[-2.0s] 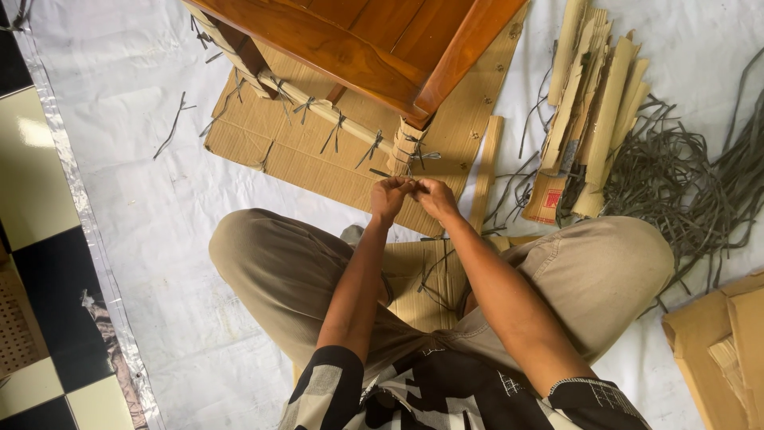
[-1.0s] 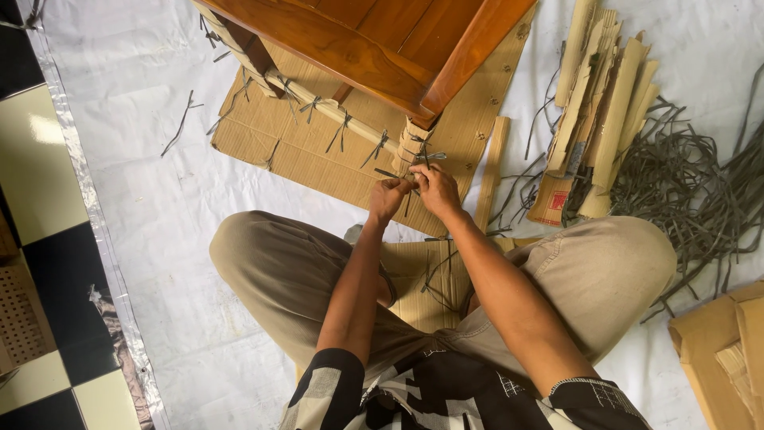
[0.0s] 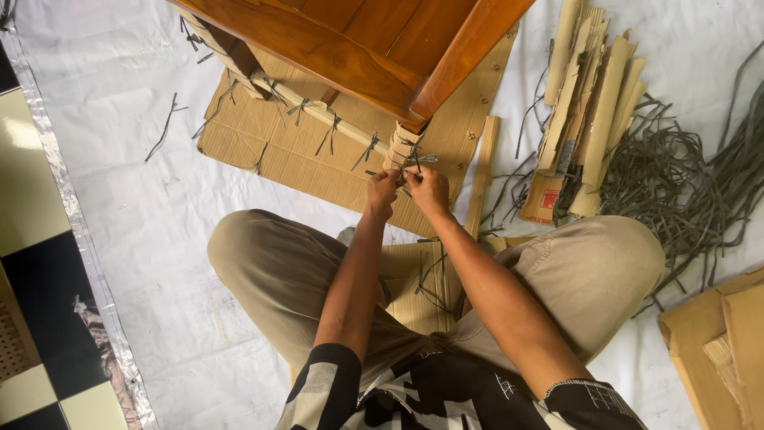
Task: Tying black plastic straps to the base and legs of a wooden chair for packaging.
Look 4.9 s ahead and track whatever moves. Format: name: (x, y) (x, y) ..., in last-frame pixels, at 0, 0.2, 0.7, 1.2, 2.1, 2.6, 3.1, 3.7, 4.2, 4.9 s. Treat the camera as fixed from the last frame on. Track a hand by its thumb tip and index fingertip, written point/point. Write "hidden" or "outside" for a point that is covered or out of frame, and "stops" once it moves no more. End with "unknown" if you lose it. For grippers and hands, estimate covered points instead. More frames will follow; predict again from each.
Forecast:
black plastic strap: (401, 179) (401, 180) (400, 180) (403, 178) (400, 175) (402, 176) (387, 189) stops
left hand: (397, 166)/(400, 175) (398, 167)/(402, 175) (397, 168)/(401, 174) (401, 177)/(400, 174) (394, 170)/(391, 176) (397, 175)/(394, 173) (379, 193)/(378, 187) (399, 201)/(402, 198) (431, 214)/(430, 211) (428, 221)/(428, 217)
right hand: (406, 172)/(406, 169) (408, 173)/(413, 168) (408, 176)/(406, 171) (410, 177)/(408, 171) (418, 164)/(422, 159) (423, 156)/(427, 145) (446, 159)/(444, 159) (442, 248)/(436, 238) (470, 220)/(470, 217) (532, 207)/(537, 205)

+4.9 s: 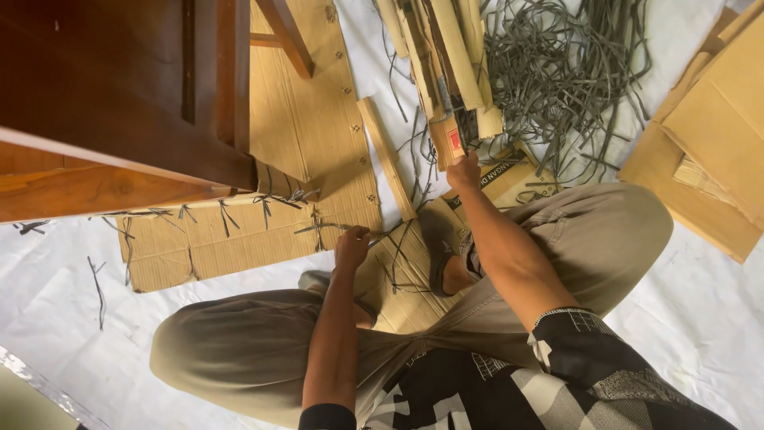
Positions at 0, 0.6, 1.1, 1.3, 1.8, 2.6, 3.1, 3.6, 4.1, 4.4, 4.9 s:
black plastic strap: (467, 152) (378, 199) (335, 207) (326, 205) (325, 210) (309, 203) (318, 220) (306, 229) (313, 225) (319, 216) (320, 214)
left hand: (368, 234)/(368, 230) (364, 211)/(364, 209) (326, 203)/(329, 206) (302, 207)/(306, 208) (324, 207)/(330, 209) (283, 221)/(280, 216) (313, 216)/(301, 200) (306, 221)/(290, 201) (293, 228)/(295, 229) (308, 230)/(304, 231) (326, 214)/(327, 216)
right hand: (454, 164)/(458, 159) (378, 200)/(384, 179) (365, 214)/(366, 213) (370, 194)/(375, 196) (339, 210)/(338, 202) (333, 173)/(333, 174) (288, 185)/(288, 187) (275, 192)/(277, 193) (323, 189)/(325, 188) (339, 199)/(342, 200) (337, 229)/(334, 231)

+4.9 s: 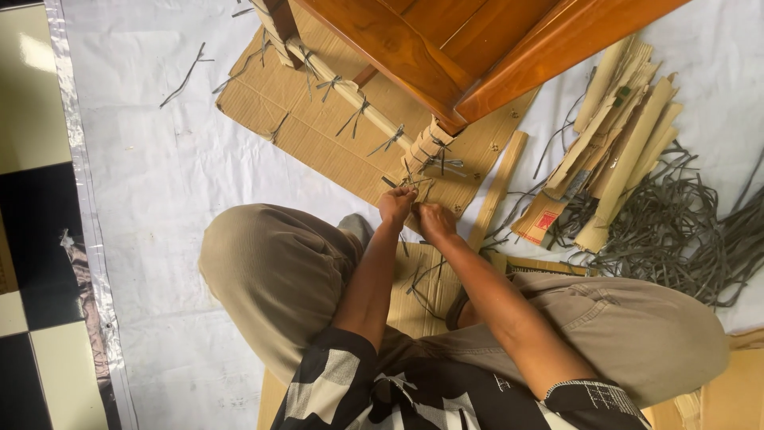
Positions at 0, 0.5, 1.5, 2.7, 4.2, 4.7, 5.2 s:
right hand: (421, 212)/(414, 211) (423, 192)/(426, 191) (413, 189)/(416, 188) (430, 189)/(435, 187) (419, 191)/(421, 193) (421, 194)/(416, 187) (418, 195)/(420, 193)

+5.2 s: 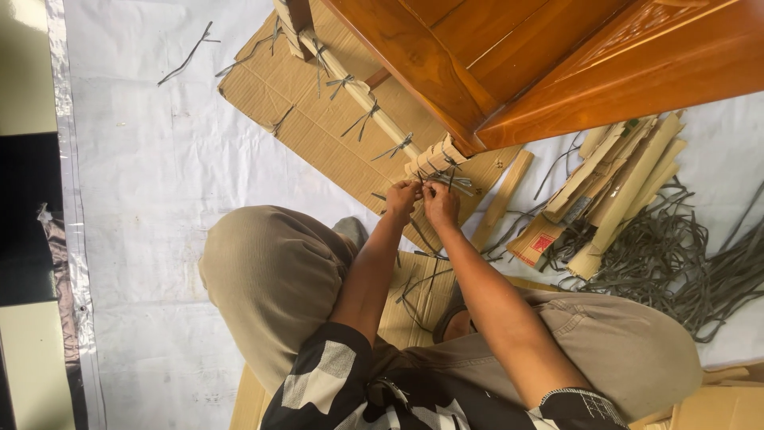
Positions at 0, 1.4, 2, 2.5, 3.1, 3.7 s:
black plastic strap: (421, 182) (418, 177) (420, 173) (423, 176) (424, 177) (437, 171)
left hand: (418, 180)/(419, 184) (412, 176)/(409, 174) (413, 168)/(408, 172) (418, 172)/(421, 175) (420, 171)/(421, 175) (428, 175)/(428, 174)
right hand: (423, 186)/(425, 184) (428, 180)/(432, 180) (426, 186)/(431, 180) (424, 191)/(422, 189) (423, 196)/(422, 195) (460, 178)/(460, 175)

